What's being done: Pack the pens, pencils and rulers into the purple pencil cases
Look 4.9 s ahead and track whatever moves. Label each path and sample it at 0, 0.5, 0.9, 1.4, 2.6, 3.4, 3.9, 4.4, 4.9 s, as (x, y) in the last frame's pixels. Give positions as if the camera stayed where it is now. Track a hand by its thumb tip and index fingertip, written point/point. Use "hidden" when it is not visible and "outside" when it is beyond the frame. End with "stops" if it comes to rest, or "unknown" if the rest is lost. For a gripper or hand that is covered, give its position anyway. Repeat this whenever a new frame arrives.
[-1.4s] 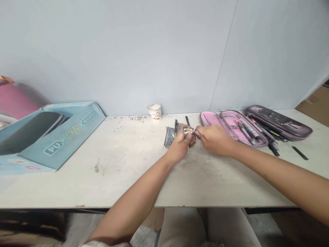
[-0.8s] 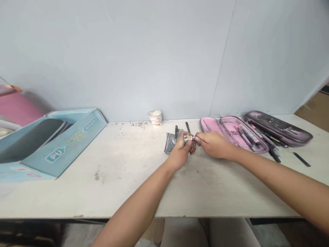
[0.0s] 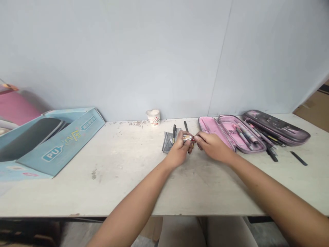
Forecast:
small white pencil sharpener: (188, 137) (185, 137) (185, 137) (188, 136) (133, 124) (135, 123) (150, 119) (221, 110) (230, 115)
red pencil with yellow end: (196, 139) (199, 136) (199, 136) (200, 134) (241, 142) stops
white patterned paper cup: (153, 117) (153, 117) (153, 117) (153, 117) (151, 118) (146, 130) (153, 116) stops
left hand: (192, 140)/(191, 138) (190, 136)/(188, 135) (191, 137)/(189, 136) (195, 136)/(192, 135) (138, 123)/(138, 125) (136, 125)/(138, 123) (153, 122)/(156, 117) (221, 116)/(221, 109) (224, 116)/(227, 114)
right hand: (195, 139)/(196, 146) (202, 139)/(199, 137) (202, 142)/(194, 132) (203, 139)/(198, 132) (157, 120)/(157, 117) (148, 127)/(150, 127) (160, 123)/(158, 119) (225, 114)/(222, 110) (234, 115)/(231, 113)

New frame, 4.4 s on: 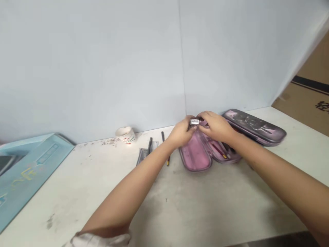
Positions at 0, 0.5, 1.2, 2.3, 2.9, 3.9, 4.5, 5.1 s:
small white pencil sharpener: (194, 121) (209, 120) (209, 124) stops
dark pencil with yellow end: (168, 160) (168, 160) (168, 160) (229, 142) (225, 140) (227, 149) stops
slim black pen: (163, 137) (163, 137) (163, 137) (163, 137) (163, 137) (166, 143) (186, 156) (190, 133)
left hand: (195, 128)/(196, 120) (204, 122)/(207, 118) (165, 142)/(170, 138) (228, 133)/(228, 140) (222, 135)/(218, 140) (155, 163)/(158, 157) (166, 168)/(171, 161) (167, 152)/(168, 150)
right hand: (199, 126)/(197, 120) (213, 120)/(211, 118) (174, 145)/(177, 141) (231, 145)/(232, 143) (232, 145)/(234, 144) (164, 154)/(169, 149) (190, 163)/(194, 167) (197, 141)/(195, 139)

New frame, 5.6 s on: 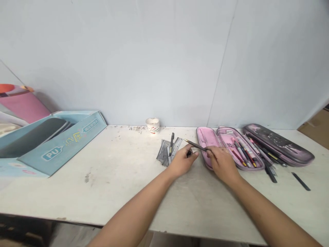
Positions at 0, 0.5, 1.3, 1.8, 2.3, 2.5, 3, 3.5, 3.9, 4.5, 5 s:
slim black pen: (198, 147) (212, 144) (211, 145) (237, 136) (227, 143) hidden hidden hidden hidden hidden hidden
black pen with yellow label: (171, 144) (171, 144) (171, 144) (171, 144) (172, 141) (172, 140) (217, 133) (230, 140) hidden hidden hidden
clear gray straight ruler: (176, 146) (176, 146) (176, 146) (176, 146) (176, 146) (176, 146) (176, 146) (176, 146) (177, 146) (174, 147) (181, 162)
clear gray set square: (168, 157) (168, 157) (168, 157) (168, 157) (168, 157) (168, 157) (168, 157) (168, 157) (168, 157) (170, 162) (161, 170)
left hand: (199, 154)/(200, 150) (191, 149)/(196, 143) (202, 149)/(213, 140) (234, 151)/(236, 140) (187, 145)/(182, 140) (172, 150)/(168, 149) (210, 146)/(210, 152) (233, 152)/(232, 146) (198, 149)/(197, 139) (167, 154)/(170, 144) (157, 163)/(163, 152)
right hand: (209, 153)/(205, 152) (223, 146)/(219, 144) (213, 148)/(210, 146) (236, 143)/(237, 134) (226, 145)/(225, 141) (229, 144)/(227, 138) (216, 142)/(213, 143) (239, 143)/(238, 142) (229, 144)/(231, 142) (170, 154)/(171, 143) (184, 166)/(182, 157)

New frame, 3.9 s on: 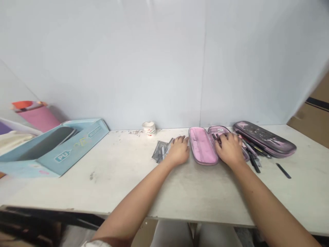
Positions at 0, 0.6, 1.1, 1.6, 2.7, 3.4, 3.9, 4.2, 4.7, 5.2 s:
clear gray straight ruler: (170, 145) (168, 146) (177, 159) (178, 162) stops
clear gray set square: hidden hidden (158, 150) (159, 151) (157, 146) (154, 146) (158, 149) (159, 147) (161, 149) (164, 152)
clear gray set square: (162, 155) (161, 161) (152, 168) (151, 169) (140, 166) stops
left hand: (189, 147)/(188, 138) (161, 154)/(165, 145) (153, 162)/(158, 152) (151, 163)/(158, 153) (155, 147)/(158, 142) (156, 151)/(156, 141) (153, 145)/(156, 145) (153, 145)/(156, 143) (156, 151)/(161, 145) (158, 152)/(160, 148)
right hand: (216, 141)/(219, 139) (163, 153)/(165, 144) (176, 164)/(176, 155) (168, 152)/(162, 148) (165, 138)/(165, 140) (161, 152)/(160, 150) unknown

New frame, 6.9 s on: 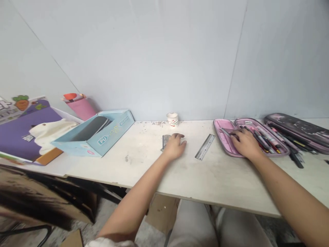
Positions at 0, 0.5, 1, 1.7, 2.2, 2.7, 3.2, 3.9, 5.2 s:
clear gray straight ruler: (205, 147) (202, 146) (204, 139) (231, 133) (229, 139) (229, 139) (229, 139) hidden hidden
clear gray protractor: (166, 141) (166, 141) (166, 141) (166, 141) (171, 141) (171, 142) (189, 139) (227, 131) (235, 139)
clear gray set square: (169, 150) (169, 150) (169, 150) (169, 150) (169, 152) (168, 152) (178, 155) (181, 148) (190, 157)
left hand: (186, 142)/(186, 137) (204, 132)/(207, 134) (199, 128)/(206, 129) (225, 122)/(229, 125) (167, 137)/(171, 133) (163, 133)/(170, 139) (178, 138)/(179, 134) (236, 140)/(232, 133) (191, 158)/(188, 152)
right hand: (232, 135)/(230, 133) (210, 127)/(203, 131) (202, 139)/(198, 133) (229, 137)/(226, 131) (209, 141)/(203, 139) (173, 126)/(172, 130) (189, 133)/(188, 129) (234, 129)/(229, 125) (193, 151)/(193, 144)

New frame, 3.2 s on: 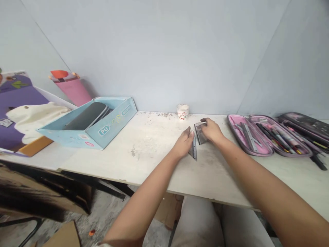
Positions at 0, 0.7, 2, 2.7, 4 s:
clear gray protractor: (201, 132) (244, 126) (254, 135) (254, 135) hidden
clear gray set square: (193, 149) (196, 141) (206, 152) (210, 148) (248, 128)
purple pencil case with pink lining: (267, 136) (267, 136) (267, 136) (267, 136) (262, 130)
left hand: (194, 131)/(191, 127) (256, 136)/(249, 129) (206, 153)/(202, 146) (206, 152)/(209, 142) (231, 133)/(240, 128)
right hand: (202, 126)/(200, 121) (252, 124)/(245, 120) (210, 145)/(207, 138) (214, 126)/(210, 133) (256, 125)/(250, 123)

